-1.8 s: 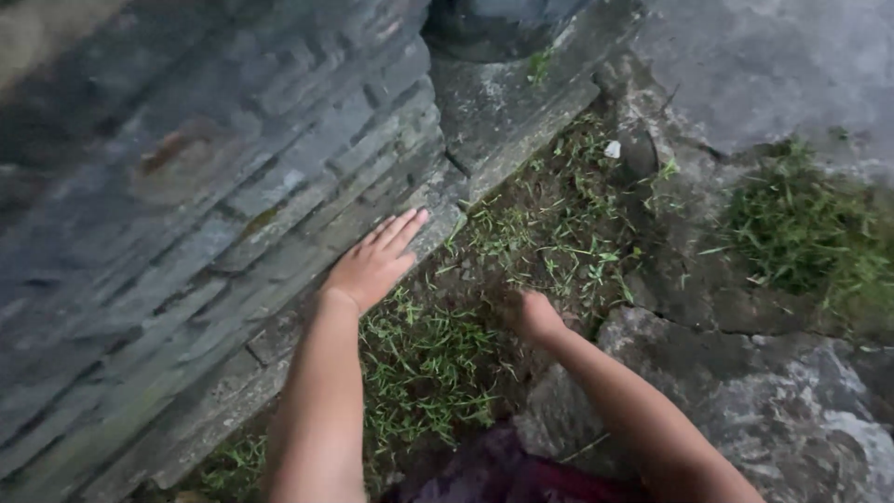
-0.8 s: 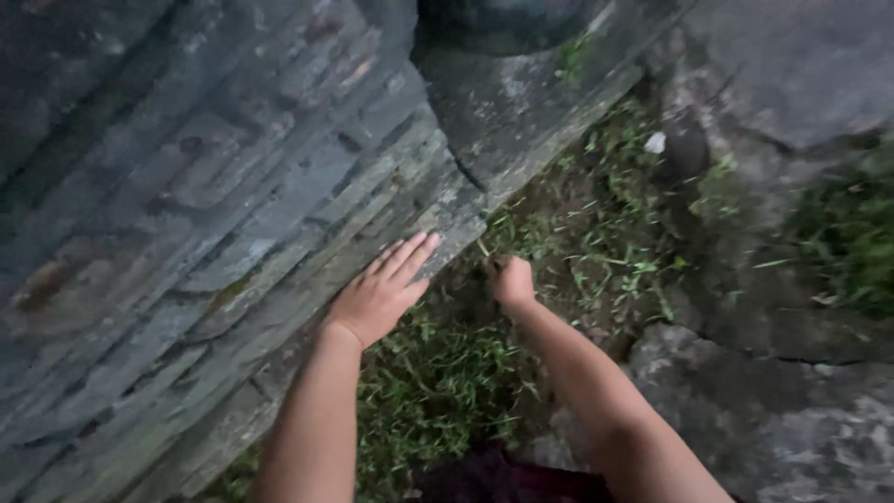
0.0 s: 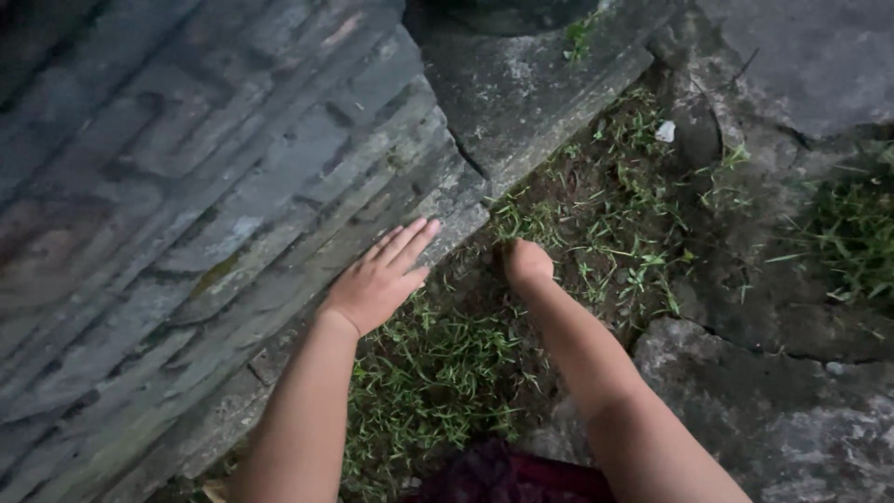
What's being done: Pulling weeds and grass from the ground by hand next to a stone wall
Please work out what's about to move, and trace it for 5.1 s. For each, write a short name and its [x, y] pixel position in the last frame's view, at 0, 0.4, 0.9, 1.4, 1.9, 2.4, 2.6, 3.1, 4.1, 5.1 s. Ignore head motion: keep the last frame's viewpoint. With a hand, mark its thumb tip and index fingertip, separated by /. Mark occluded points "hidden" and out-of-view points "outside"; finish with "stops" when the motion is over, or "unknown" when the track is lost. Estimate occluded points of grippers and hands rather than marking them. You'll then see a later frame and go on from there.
handful of grass and weeds: [508, 245] [537, 252] [818, 216] hidden hidden hidden hidden hidden hidden hidden
handful of grass and weeds: hidden hidden hidden hidden [533, 256] [552, 264] [569, 278] hidden hidden hidden
right hand: [506, 253]/[516, 257] [525, 255]/[529, 257] [801, 215]/[804, 221] [595, 262]/[615, 257] [523, 261]/[529, 264] [548, 265]/[547, 262] [565, 283]/[564, 285] [761, 232]/[809, 232] [619, 230]/[628, 237] [624, 225]/[630, 233]

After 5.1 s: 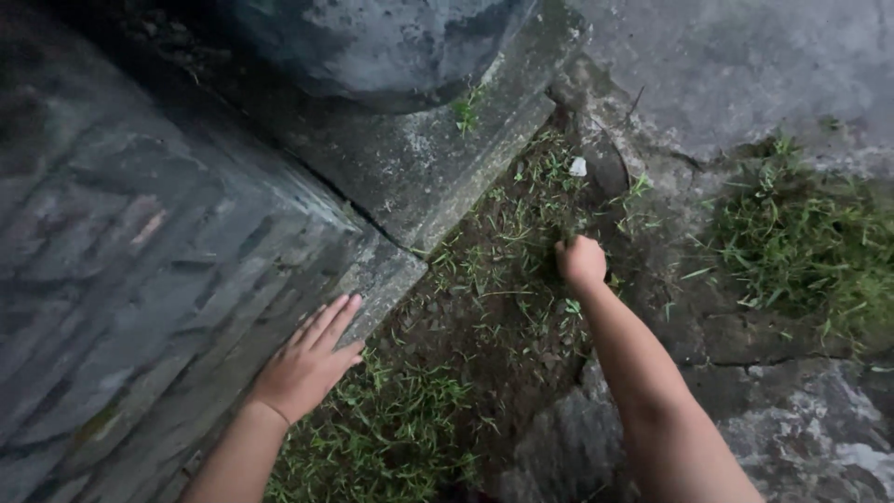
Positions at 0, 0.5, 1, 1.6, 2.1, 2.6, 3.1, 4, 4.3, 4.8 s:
handful of grass and weeds: hidden hidden hidden hidden hidden hidden [428, 403] [436, 391] [414, 399] [439, 481]
left hand: [355, 358]/[358, 342] [353, 358]/[349, 343] [347, 351]/[343, 338] [292, 437]/[295, 392] [287, 432]/[254, 384] outside [453, 445]/[452, 408] [452, 405]/[451, 406] [426, 414]/[432, 413] [438, 478]/[440, 472]
right hand: [557, 244]/[565, 250] [737, 241]/[829, 219] [581, 466]/[579, 397] [630, 423]/[617, 384] [761, 373]/[742, 333] [477, 369]/[494, 339] [486, 409]/[504, 384] [590, 488]/[589, 456] [585, 494]/[584, 466] outside/[448, 497]

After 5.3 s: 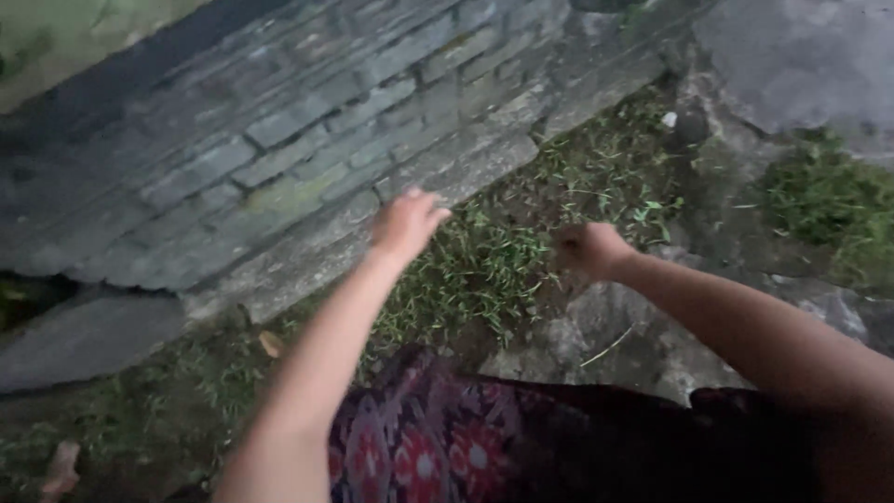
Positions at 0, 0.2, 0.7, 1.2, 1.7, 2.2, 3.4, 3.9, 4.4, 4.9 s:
handful of grass and weeds: [568, 243] [594, 235] [539, 304] [515, 323] [500, 328] [494, 310] [496, 294] [527, 251] [515, 244] [550, 253]
left hand: [448, 214]/[441, 203] [382, 217]/[386, 186] [355, 236]/[373, 193] [352, 251]/[374, 211] [352, 250]/[374, 209] [355, 252]/[374, 212] [358, 252]/[377, 214] [358, 252]/[377, 216] [356, 254]/[375, 217] [351, 255]/[376, 216]
right hand: [555, 252]/[561, 248] [587, 259]/[583, 245] [540, 310]/[541, 307] [507, 326]/[515, 329] [498, 333]/[506, 342] [495, 317]/[497, 320] [495, 301]/[497, 308] [530, 266]/[525, 247] [516, 243]/[510, 242] [554, 246]/[558, 253]

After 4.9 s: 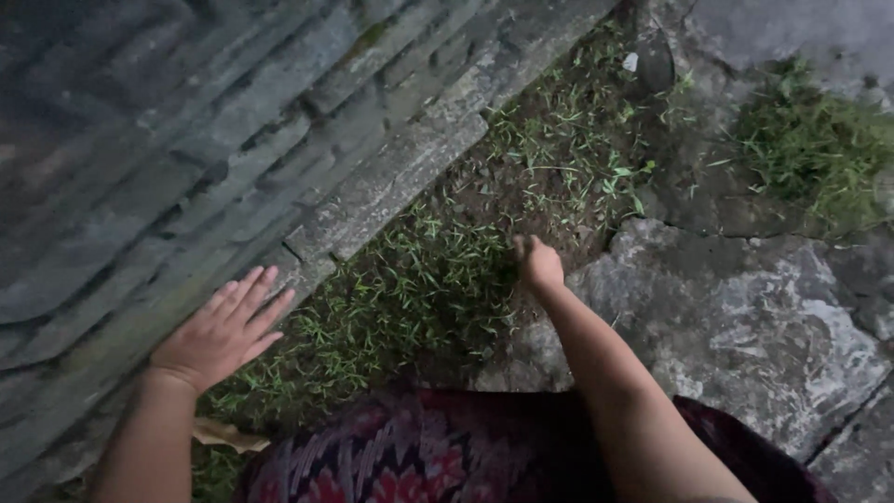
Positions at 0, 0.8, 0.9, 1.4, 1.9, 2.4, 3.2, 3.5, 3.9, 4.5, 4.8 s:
handful of grass and weeds: [520, 247] [503, 261] [496, 254] [489, 245] [493, 256] [621, 191] hidden hidden hidden hidden hidden
handful of grass and weeds: hidden hidden hidden hidden hidden hidden hidden hidden hidden [438, 266] [458, 249]
left hand: [278, 342]/[294, 291] [283, 345]/[292, 295] [284, 344]/[294, 295] [279, 345]/[294, 294] [276, 345]/[292, 296] [261, 361]/[280, 309] [290, 344]/[305, 299] [280, 340]/[296, 294] [290, 333]/[301, 289] [299, 341]/[307, 293] [298, 344]/[307, 295]
right hand: [523, 241]/[529, 244] [492, 263]/[502, 256] [491, 260]/[507, 240] [490, 255]/[487, 256] [486, 257]/[494, 259] [608, 192]/[624, 206] [681, 200]/[691, 180] [501, 287]/[489, 244] [436, 306]/[421, 265] [436, 270]/[435, 269] [463, 255]/[456, 250]

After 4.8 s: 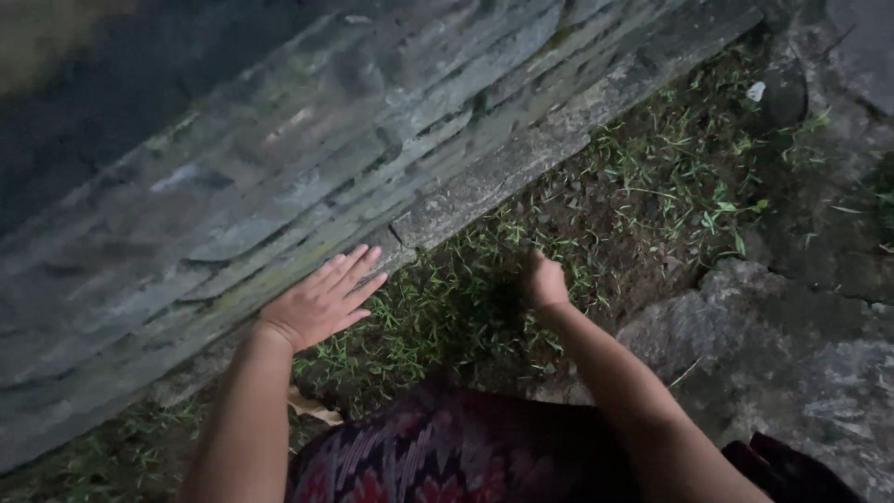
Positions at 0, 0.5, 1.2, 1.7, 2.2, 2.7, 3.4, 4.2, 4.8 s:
handful of grass and weeds: [532, 257] [534, 237] [503, 234] [520, 247] [478, 256] [528, 254] [484, 241] [592, 259] [550, 278]
right hand: [536, 264]/[530, 258] [526, 248]/[531, 244] [500, 238]/[503, 244] [512, 247]/[515, 249] [475, 261]/[485, 267] [521, 256]/[524, 263] [475, 244]/[496, 240] [578, 260]/[585, 263] [551, 283]/[552, 290]

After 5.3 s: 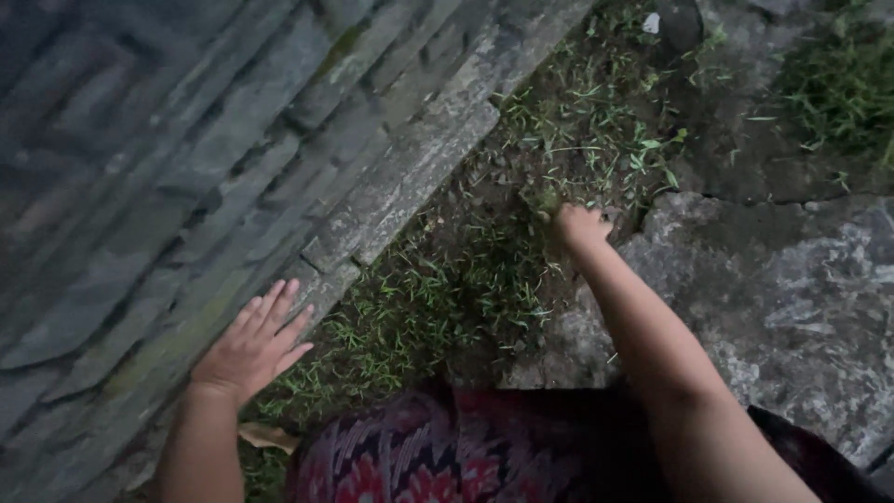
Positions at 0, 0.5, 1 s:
handful of grass and weeds: [549, 211] [471, 272] [488, 270]
right hand: [560, 218]/[565, 212] [475, 270]/[477, 275] [487, 268]/[497, 271]

